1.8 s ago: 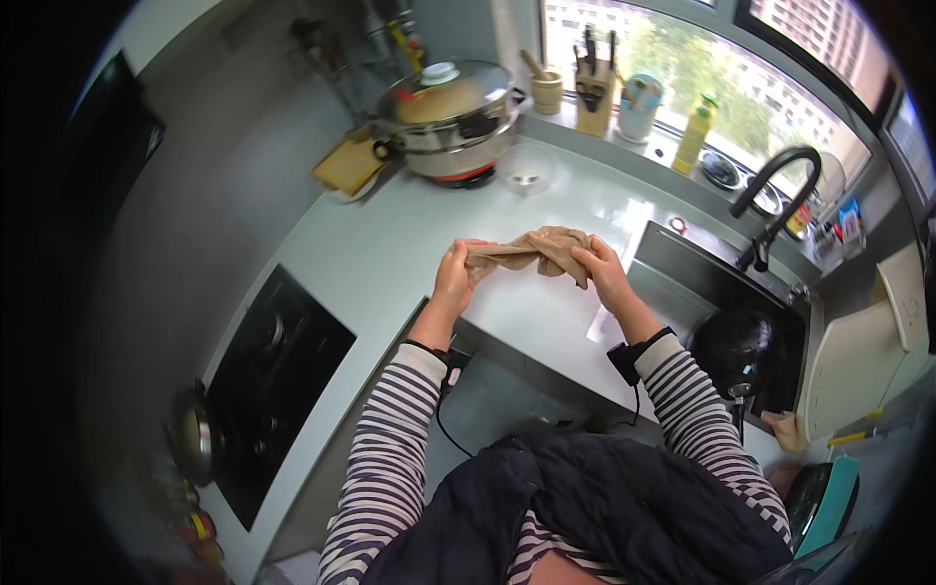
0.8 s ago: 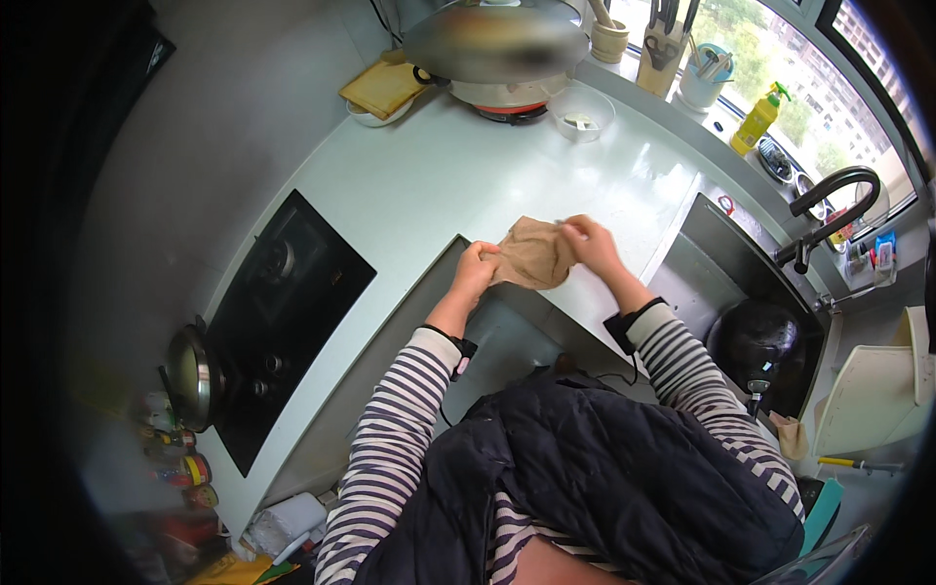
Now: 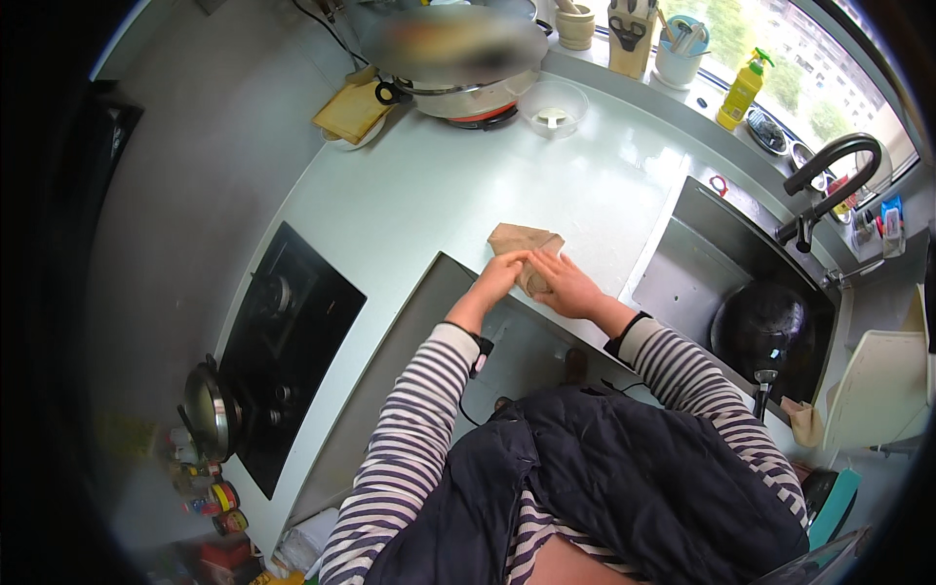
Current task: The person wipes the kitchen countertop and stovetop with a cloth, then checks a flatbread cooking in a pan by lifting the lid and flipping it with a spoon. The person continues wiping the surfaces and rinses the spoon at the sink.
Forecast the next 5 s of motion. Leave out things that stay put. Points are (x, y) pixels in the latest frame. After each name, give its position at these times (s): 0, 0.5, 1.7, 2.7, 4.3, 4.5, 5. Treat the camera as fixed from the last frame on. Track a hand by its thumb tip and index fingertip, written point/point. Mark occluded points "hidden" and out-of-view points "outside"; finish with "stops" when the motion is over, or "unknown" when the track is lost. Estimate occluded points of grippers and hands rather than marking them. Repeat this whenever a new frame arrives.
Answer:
beige cleaning cloth: (526, 250) (508, 242) (535, 230) (625, 199) (579, 289) (572, 292) (530, 242)
left hand: (517, 263)/(529, 254) (446, 325)/(456, 320) (398, 400)/(403, 395) (392, 409)/(398, 404) (425, 351)/(434, 352) (418, 355)/(427, 354) (375, 436)/(383, 433)
right hand: (542, 287)/(534, 258) (511, 264)/(498, 244) (544, 206)/(543, 178) (609, 204)/(617, 184) (577, 310)/(581, 295) (566, 308)/(566, 297) (515, 254)/(514, 238)

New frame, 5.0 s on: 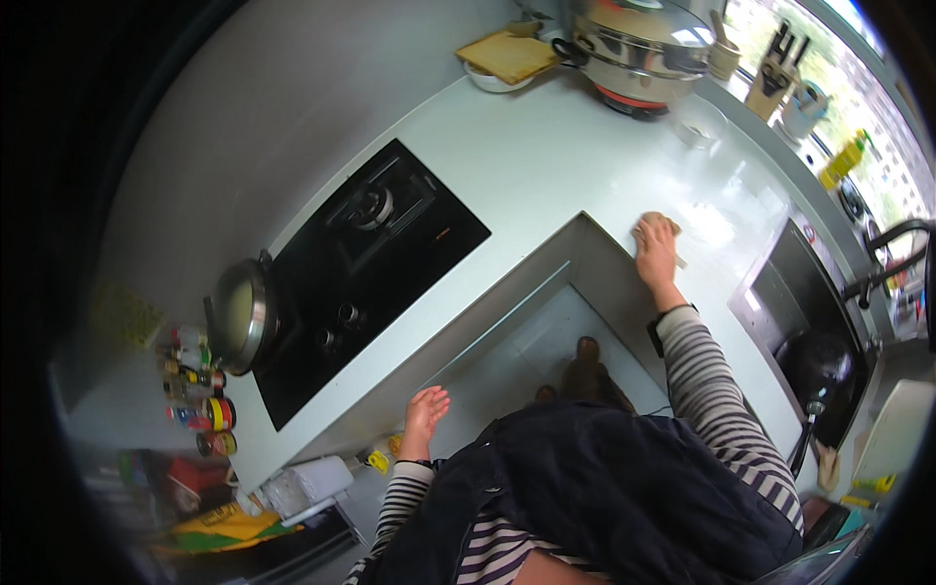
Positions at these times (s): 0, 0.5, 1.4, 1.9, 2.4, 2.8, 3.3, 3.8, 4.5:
beige cleaning cloth: (655, 231) (450, 295) (452, 302) (336, 404) (291, 496) (278, 388) (307, 352) (318, 355) (372, 333)
left hand: (429, 389)/(437, 388) (414, 454)/(420, 453) (422, 446)/(429, 442) (383, 513)/(392, 509) (403, 552)/(411, 547) (370, 518)/(377, 513) (366, 505)/(374, 501) (358, 499)/(366, 496) (335, 463)/(343, 459)
right hand: (638, 238)/(641, 223) (454, 314)/(442, 304) (453, 326)/(439, 311) (343, 424)/(330, 412) (296, 497)/(287, 499) (281, 407)/(272, 395) (302, 378)/(296, 357) (318, 381)/(306, 363) (364, 356)/(361, 337)

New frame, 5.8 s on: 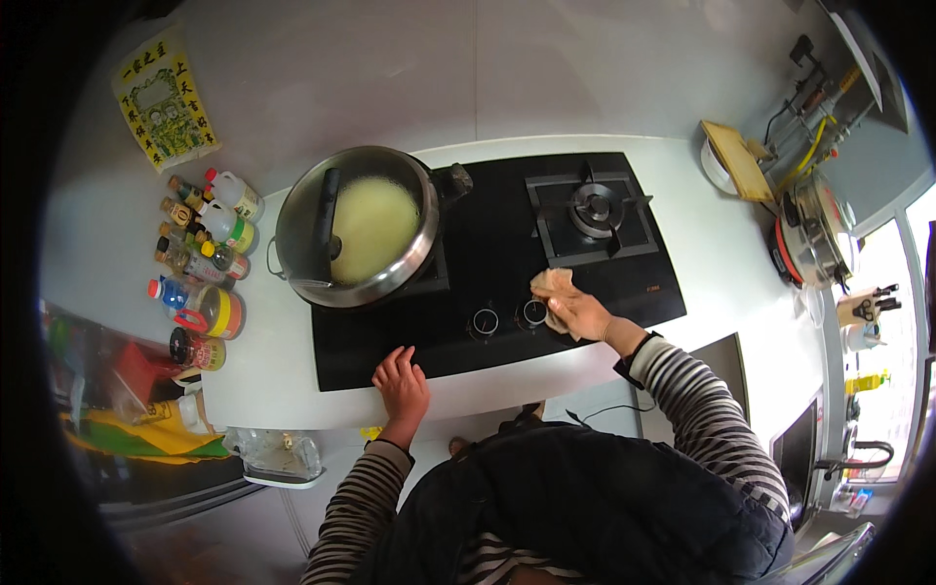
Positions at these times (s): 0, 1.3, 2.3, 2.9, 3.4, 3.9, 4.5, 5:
beige cleaning cloth: (556, 294) (475, 251) (503, 263) (570, 299) (596, 301) stops
left hand: (415, 367)/(410, 349) (422, 368)/(416, 351) (417, 368)/(410, 351) (418, 364)/(412, 346) (412, 365)/(406, 347) (390, 356)/(388, 338) (483, 328)/(482, 324) (801, 394)/(796, 403)
right hand: (550, 299)/(536, 289) (472, 276)/(457, 242) (499, 278)/(485, 247) (568, 317)/(558, 290) (607, 281)/(610, 274) (677, 363)/(673, 380) (767, 472)/(760, 474) (828, 444)/(832, 447)

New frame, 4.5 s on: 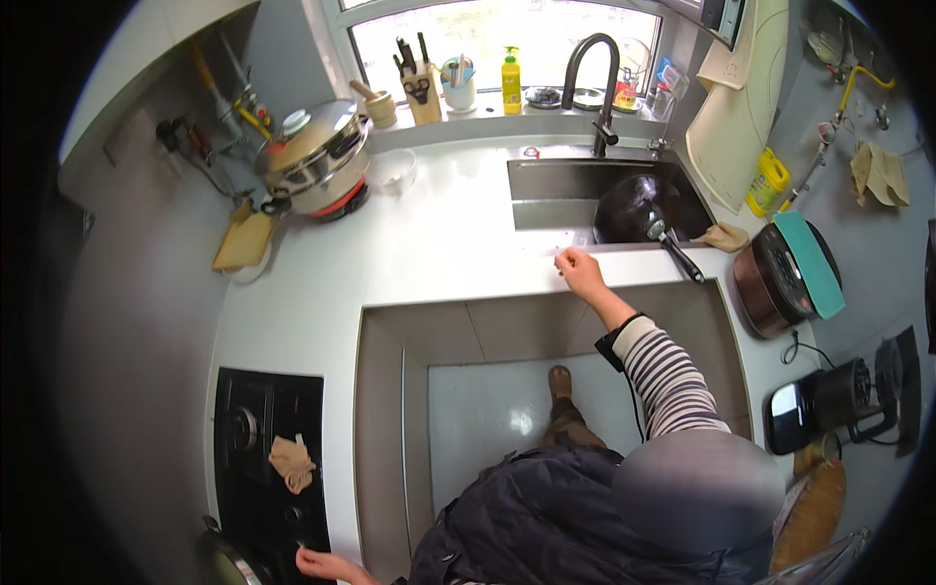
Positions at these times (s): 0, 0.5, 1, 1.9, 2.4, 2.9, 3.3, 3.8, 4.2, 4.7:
left hand: (304, 548)/(304, 545) (464, 208)/(469, 218) (550, 161)/(559, 161) (533, 151)/(552, 157) (561, 172)/(561, 175) (520, 207)/(517, 206) (379, 392)/(365, 406) outside outside outside
right hand: (557, 256)/(560, 264) (574, 138)/(582, 130) (571, 153)/(571, 148) (550, 157)/(541, 152) (591, 133)/(587, 144) (577, 213)/(583, 209) (533, 187)/(534, 186) (403, 406)/(373, 400) (293, 503)/(292, 501) (225, 568)/(210, 574)

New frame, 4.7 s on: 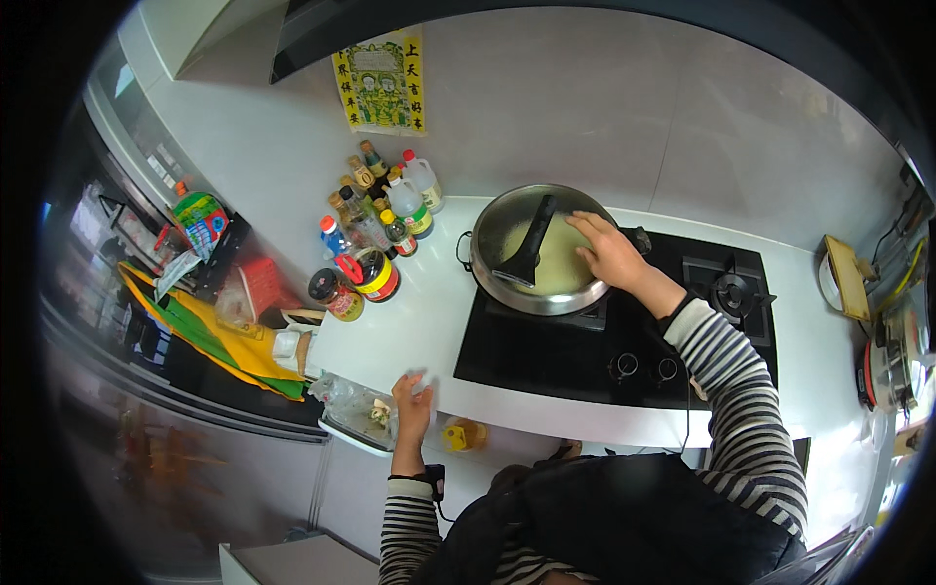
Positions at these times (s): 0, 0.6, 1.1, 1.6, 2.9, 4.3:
steel-rimmed glass lid with black handle: (544, 249) (544, 249) (560, 232) (710, 269) (808, 388) (810, 383)
left hand: (428, 391)/(418, 377) (448, 378)/(444, 363) (452, 384)/(449, 366) (445, 383)/(446, 365) (464, 363)/(458, 348) (459, 348)/(455, 335)
right hand: (584, 250)/(570, 221) (562, 234)/(542, 224) (599, 210)/(579, 197) (750, 260)/(738, 242) (829, 384)/(831, 366) (588, 245)/(588, 234)

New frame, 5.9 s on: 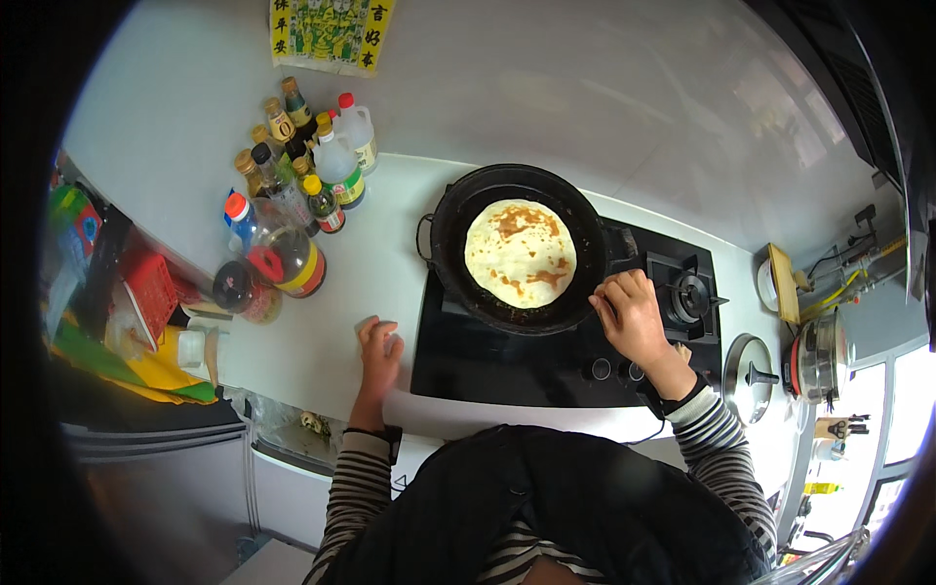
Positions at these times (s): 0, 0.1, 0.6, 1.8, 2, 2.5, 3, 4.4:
round flatbread: (521, 253) (521, 253) (521, 253) (521, 253) (521, 253) (522, 251) (499, 246) (534, 250)
left hand: (398, 341)/(393, 326) (397, 341)/(392, 326) (393, 341)/(389, 324) (488, 260)/(490, 220) (489, 264)/(488, 224) (485, 263)/(483, 222) (495, 291)/(501, 224) (508, 269)/(523, 232)
right hand: (595, 299)/(601, 294) (600, 307)/(605, 303) (605, 318)/(610, 314) (584, 380)/(586, 353) (581, 379)/(586, 353) (594, 380)/(606, 349) (611, 379)/(621, 354) (720, 374)/(735, 360)

